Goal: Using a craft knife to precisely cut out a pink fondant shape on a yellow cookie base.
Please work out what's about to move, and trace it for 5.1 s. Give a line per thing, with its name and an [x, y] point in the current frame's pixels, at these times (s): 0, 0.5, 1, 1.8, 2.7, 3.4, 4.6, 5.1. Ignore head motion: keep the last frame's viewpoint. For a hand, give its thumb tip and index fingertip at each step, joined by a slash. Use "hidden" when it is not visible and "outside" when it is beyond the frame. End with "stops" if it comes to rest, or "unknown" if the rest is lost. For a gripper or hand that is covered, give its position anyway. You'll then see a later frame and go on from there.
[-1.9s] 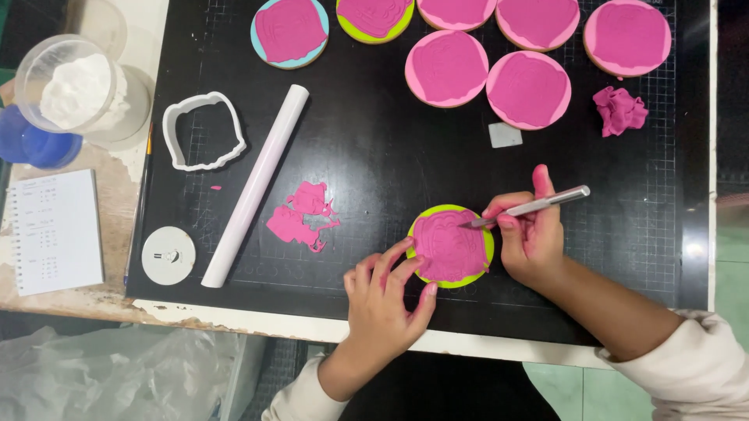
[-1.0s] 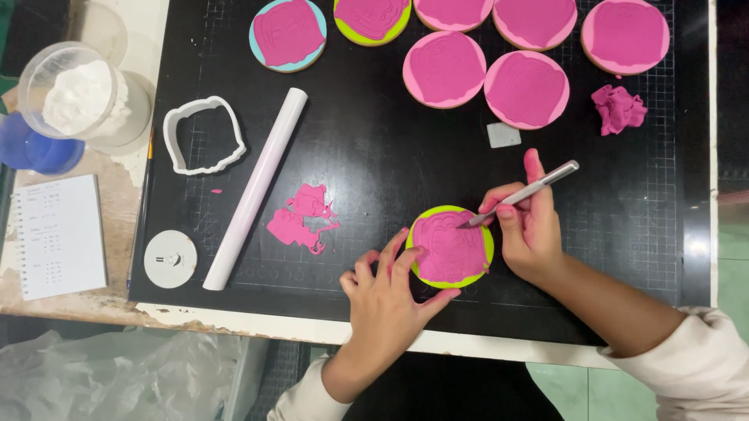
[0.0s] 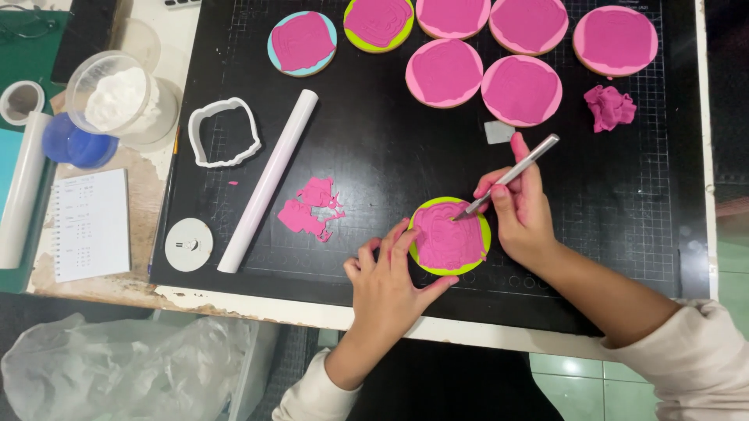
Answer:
silver craft knife: [507, 178] [512, 182] [504, 192] [546, 166] [545, 172] [546, 172] [496, 320] [489, 318]
pink fondant cut-out piece: [449, 240] [449, 240] [451, 248] [456, 267] [461, 296] [459, 310] [419, 304] [415, 299]
left hand: [451, 281]/[415, 231] [452, 284]/[414, 231] [453, 283]/[415, 229] [461, 271]/[458, 273] [460, 307]/[464, 312] [467, 322]/[460, 328] [413, 311]/[409, 305] [417, 294]/[406, 273]
right hand: [497, 186]/[516, 136] [501, 189]/[517, 142] [493, 202]/[500, 155] [535, 173]/[554, 127] [534, 181]/[555, 135] [534, 180]/[556, 135] [470, 304]/[483, 306] [462, 302]/[475, 304]

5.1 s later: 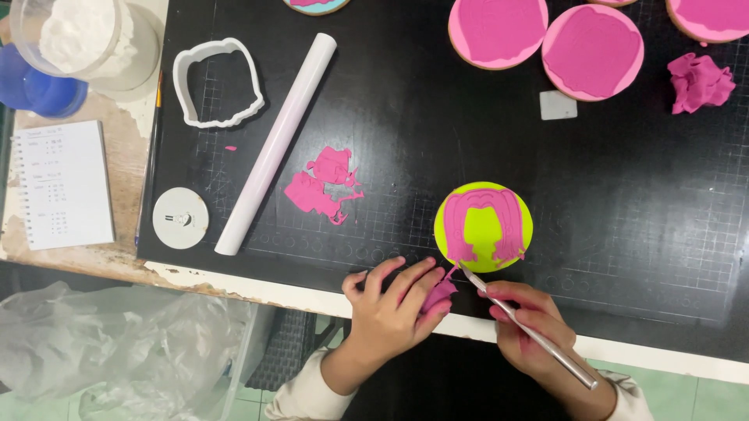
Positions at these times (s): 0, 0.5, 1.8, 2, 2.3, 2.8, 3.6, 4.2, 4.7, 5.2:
silver craft knife: [529, 330] [535, 332] [525, 330] [524, 329] [523, 329] [525, 340] [563, 272] [536, 271] [532, 269] [530, 267]
left hand: [449, 298]/[437, 271] [450, 297]/[440, 268] [461, 301]/[447, 258] [462, 299]/[453, 258] [464, 298]/[455, 257] [461, 301]/[453, 261] [430, 280]/[427, 275] [423, 274]/[422, 254] [444, 283]/[436, 266] [457, 296]/[451, 263]
right hand: [495, 305]/[516, 315] [503, 315]/[525, 320] [494, 313]/[513, 318] [493, 312]/[512, 316] [492, 311]/[509, 317] [493, 323]/[512, 327] [533, 271]/[539, 260] [503, 267]/[559, 235] [502, 266]/[555, 237] [499, 262]/[551, 233]

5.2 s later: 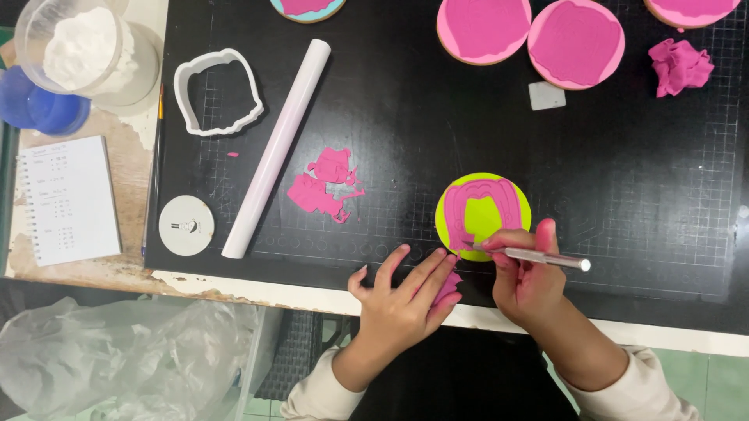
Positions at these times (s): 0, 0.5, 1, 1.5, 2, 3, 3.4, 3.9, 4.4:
silver craft knife: [528, 255] [548, 246] [530, 244] [537, 253] [522, 259] [521, 260] [517, 260] [526, 261] [523, 265]
left hand: [458, 288]/[450, 256] [459, 289]/[452, 255] [460, 289]/[453, 255] [455, 288]/[447, 259] [455, 288]/[445, 256] [456, 287]/[446, 255] [456, 288]/[446, 254] [456, 285]/[445, 256] [448, 282]/[438, 268]
right hand: [498, 253]/[545, 220] [518, 247]/[569, 210] [501, 247]/[546, 210] [512, 259]/[558, 218] [494, 260]/[532, 227] [496, 260]/[530, 229] [492, 261]/[526, 230] [499, 265]/[531, 228] [498, 271]/[523, 238]

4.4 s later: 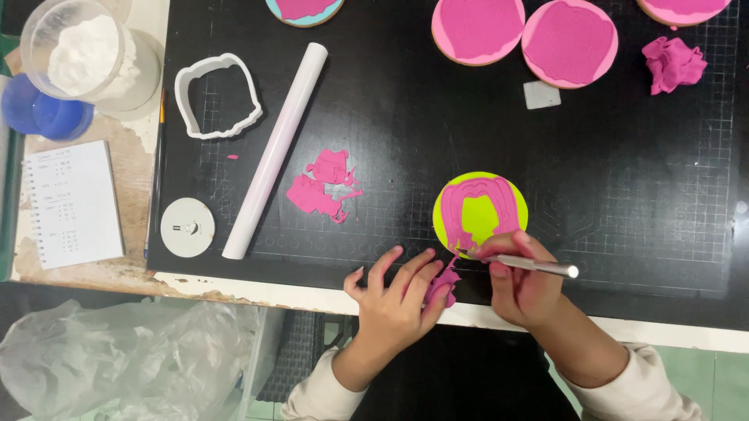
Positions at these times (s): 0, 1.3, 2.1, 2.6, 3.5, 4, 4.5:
silver craft knife: [518, 262] [542, 317] [623, 269] [602, 308] [567, 315] stops
pink fondant cut-out piece: [442, 287] [405, 277] [391, 235] [391, 252] stops
left hand: [445, 280]/[435, 266] [440, 265]/[435, 260] [430, 247]/[461, 231] [477, 265]/[495, 250] [485, 259]/[500, 237] [483, 257]/[512, 233] [481, 260]/[515, 235]
right hand: [495, 268]/[518, 235] [518, 308]/[522, 309] [592, 253]/[573, 244] [558, 291]/[579, 290] [528, 293]/[552, 296] [526, 292]/[553, 297] [538, 294]/[562, 300]

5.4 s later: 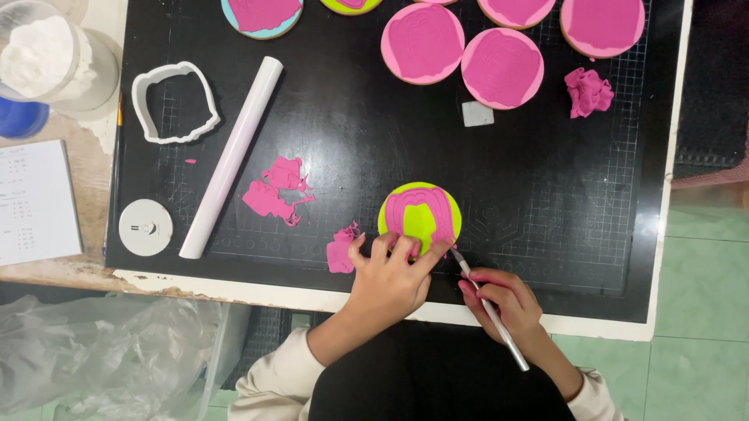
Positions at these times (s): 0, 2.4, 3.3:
silver craft knife: [489, 308] [409, 316] [496, 289]
left hand: [423, 261]/[443, 242] outside [344, 263]/[345, 247]
right hand: [461, 289]/[477, 293] [378, 298]/[391, 302] [455, 287]/[467, 284]

